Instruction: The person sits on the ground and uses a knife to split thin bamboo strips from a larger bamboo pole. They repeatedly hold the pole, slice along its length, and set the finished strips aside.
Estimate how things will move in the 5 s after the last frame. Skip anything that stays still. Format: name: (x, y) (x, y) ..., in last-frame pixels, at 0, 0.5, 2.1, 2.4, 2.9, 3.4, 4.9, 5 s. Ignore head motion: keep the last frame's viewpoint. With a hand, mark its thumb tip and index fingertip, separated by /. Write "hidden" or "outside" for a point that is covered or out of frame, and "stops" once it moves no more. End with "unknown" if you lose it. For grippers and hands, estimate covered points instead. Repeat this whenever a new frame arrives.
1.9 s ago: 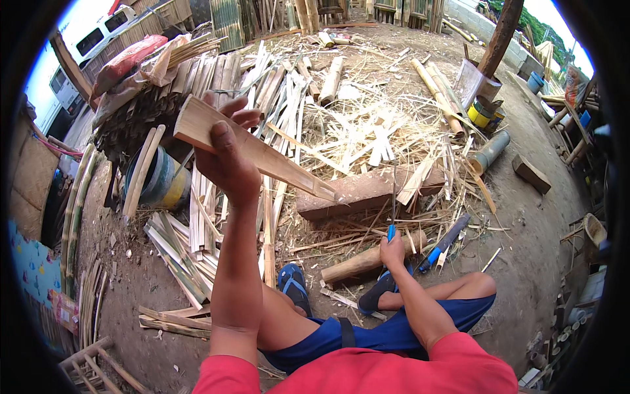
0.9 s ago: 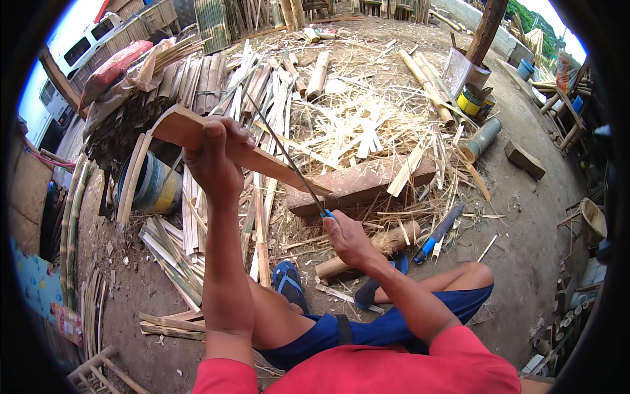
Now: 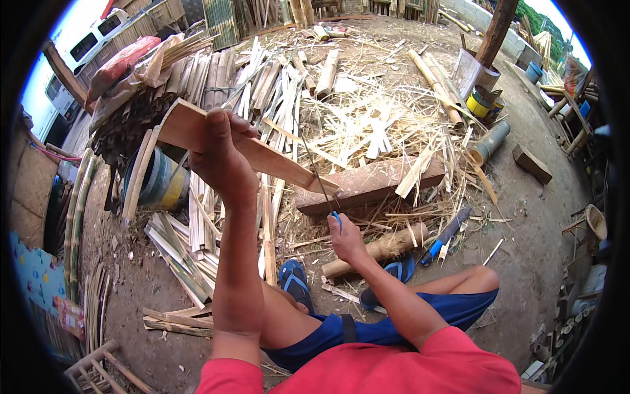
long knife with blue handle: (322, 187) (348, 203) (305, 166) (326, 186) (319, 175) (312, 167) (329, 193) (343, 208)
wide split bamboo slat: (258, 155) (251, 153) (269, 150) (258, 148) (265, 137) (260, 138) (257, 142) (261, 137)
left hand: (213, 109)/(229, 118) (207, 114)/(224, 121) (250, 116)/(232, 110) (239, 111)/(219, 108) (249, 104)/(239, 106) (241, 104)/(229, 107) (237, 120)/(240, 121) (257, 127)/(261, 124)
right hand: (327, 215)/(333, 222) (353, 221)/(356, 236) (322, 220)/(325, 228) (333, 211)/(337, 224) (337, 213)/(340, 226) (327, 207)/(332, 216) (342, 228)/(346, 236) (350, 229)/(353, 238)

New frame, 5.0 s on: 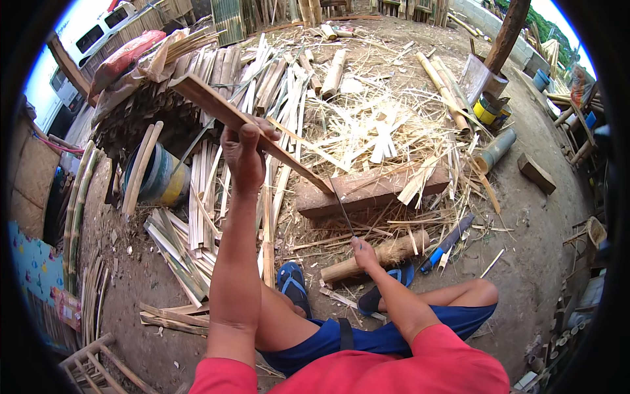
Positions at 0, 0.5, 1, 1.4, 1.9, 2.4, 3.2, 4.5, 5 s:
long knife with blue handle: (345, 213) (391, 209) (363, 217) (301, 173) (344, 206) (329, 190) (344, 196) (325, 205) (320, 173)
wide split bamboo slat: (262, 141) (285, 139) (267, 129) (270, 161) (268, 158) (270, 147) (267, 153) (266, 157) (286, 138)
left hand: (257, 131)/(262, 127) (255, 119)/(229, 110) (295, 138)/(282, 128) (253, 126)/(260, 129) (257, 130)/(261, 137) (248, 122)/(256, 111) (234, 130)/(266, 136) (262, 136)/(267, 142) (288, 130)/(285, 126)
right hand: (351, 235)/(353, 243) (390, 229)/(391, 234) (365, 250)/(370, 242) (330, 229)/(336, 212) (344, 226)/(351, 222) (338, 227)/(344, 219) (353, 233)/(361, 228) (338, 236)/(345, 230) (340, 233)/(347, 225)

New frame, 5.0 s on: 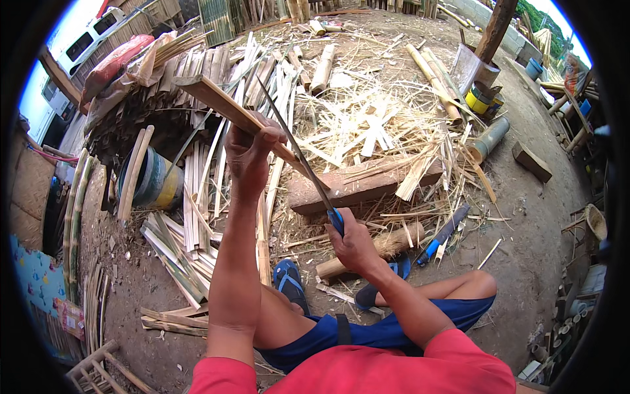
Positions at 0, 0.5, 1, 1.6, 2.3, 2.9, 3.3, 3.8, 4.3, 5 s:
long knife with blue handle: (308, 169) (341, 200) (341, 201) (287, 217) (242, 259) (268, 226) (294, 194) (357, 195) (338, 149) (328, 170)
wide split bamboo slat: (266, 136) (259, 141) (239, 136) (181, 189) (173, 322) stops
narrow split bamboo slat: (263, 231) (263, 231) (263, 231) (263, 231) (263, 231) (234, 235) (174, 179) (243, 139) (290, 157) (300, 142)
left hand: (269, 128)/(266, 124) (266, 125)/(259, 124) (259, 135)/(248, 133) (234, 224)/(225, 227) (200, 314)/(192, 326) (274, 268)/(266, 264) (248, 233)/(233, 235) (235, 120)/(229, 109) (235, 89)/(232, 68) (285, 86)/(276, 72)
right hand: (331, 229)/(338, 220) (347, 222)/(354, 218) (342, 227)/(350, 224) (312, 246)/(319, 239) (261, 264)/(258, 254) (294, 246)/(300, 238) (318, 236)/(322, 232) (368, 241)/(370, 229) (373, 247)/(378, 223) (353, 223)/(362, 207)

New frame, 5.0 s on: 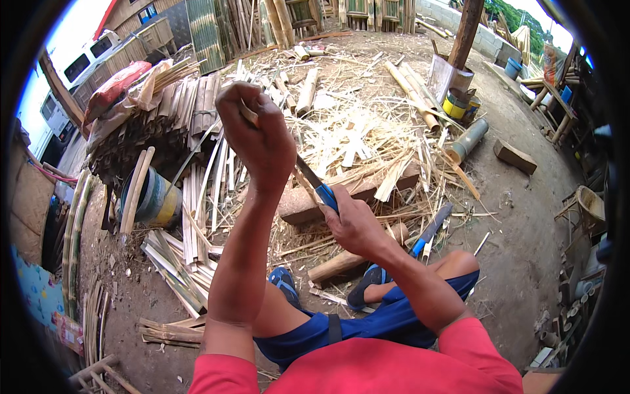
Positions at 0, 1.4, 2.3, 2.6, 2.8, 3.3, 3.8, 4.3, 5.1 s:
long knife with blue handle: (303, 167) (284, 134) (319, 209) (375, 195) (351, 208) (276, 189) (331, 213) (288, 189) (323, 203)
narrow split bamboo slat: (281, 148) (262, 150) (237, 164) (241, 162) (242, 155) (247, 176) (241, 175) (239, 175) (235, 172)
left hand: (260, 99)/(255, 90) (231, 96)/(208, 71) (210, 132)/(198, 115) (201, 128)/(184, 119) (201, 126)/(204, 113) (195, 157)/(215, 152) (190, 154)/(210, 151) (192, 150)/(212, 155) (185, 144)/(205, 150)
right hand: (327, 208)/(333, 196) (312, 191)/(320, 185) (335, 232)/(341, 228) (365, 225)/(371, 222) (356, 234)/(361, 233) (311, 237)/(319, 240) (341, 233)/(346, 244) (306, 225)/(316, 228) (327, 225)/(333, 231)

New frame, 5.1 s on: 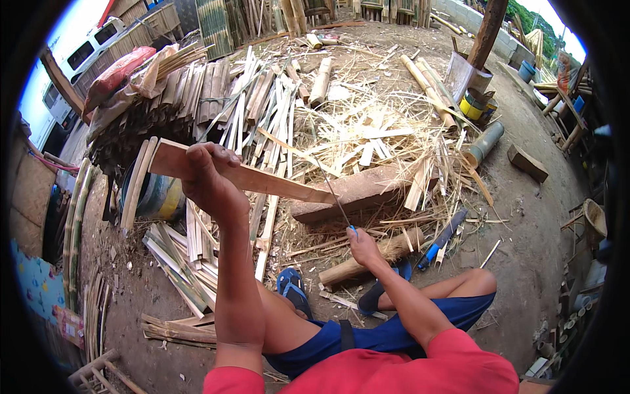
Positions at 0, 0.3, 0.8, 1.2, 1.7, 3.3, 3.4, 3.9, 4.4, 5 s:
long knife with blue handle: (341, 207) (328, 209) (335, 207) (336, 216) (339, 215) (344, 215) (349, 225) (349, 218) (309, 191) (336, 209)
narrow split bamboo slat: (251, 178) (250, 179) (246, 173) (251, 173) (263, 166) (249, 148) (249, 147) (255, 134) (253, 168) (248, 171)
left hand: (189, 149)/(215, 153) (185, 148)/(208, 147) (189, 160)/(198, 126) (216, 156)/(213, 147) (236, 143)/(225, 139) (272, 156)/(261, 151) (254, 151)/(231, 151) (281, 150)/(268, 146) (228, 143)/(238, 133) (224, 148)/(234, 141)
right hand: (344, 230)/(350, 237) (332, 234)/(338, 238) (348, 237)/(352, 246) (341, 236)/(347, 249) (344, 233)/(351, 246) (354, 238)/(353, 252) (356, 241)/(355, 254) (352, 246)/(353, 253) (327, 235)/(330, 229) (339, 222)/(347, 231)

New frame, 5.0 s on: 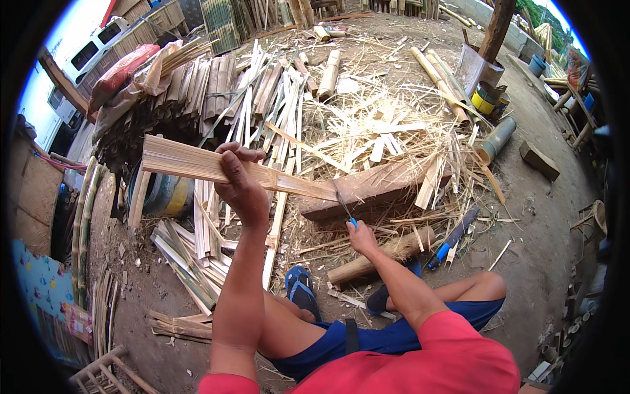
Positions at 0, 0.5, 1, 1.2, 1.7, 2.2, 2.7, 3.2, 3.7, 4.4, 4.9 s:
long knife with blue handle: (345, 207) (337, 207) (348, 205) (309, 191) (304, 196) (321, 200) (349, 209) (351, 209) (348, 205) (292, 232) (257, 268)
narrow split bamboo slat: (251, 173) (254, 171) (248, 174) (255, 173) (252, 170) (246, 175) (255, 156) (267, 143) (257, 144) (195, 220) (198, 322)
left hand: (224, 151)/(236, 142) (213, 148)/(241, 145) (219, 156)/(252, 153) (228, 158)/(264, 162) (241, 149)/(251, 148) (220, 150)/(234, 155) (260, 148)/(243, 126) (286, 141)/(280, 139) (273, 136)/(261, 135) (238, 240)/(229, 243) (217, 318)/(218, 328)
right hand: (348, 220)/(357, 229) (338, 222)/(345, 227) (357, 231)/(362, 240) (343, 244)/(349, 245) (330, 238)/(337, 243) (335, 232)/(343, 238) (358, 231)/(362, 247) (356, 224)/(361, 238) (351, 226)/(357, 235) (319, 253)/(329, 254) (278, 272)/(291, 266)

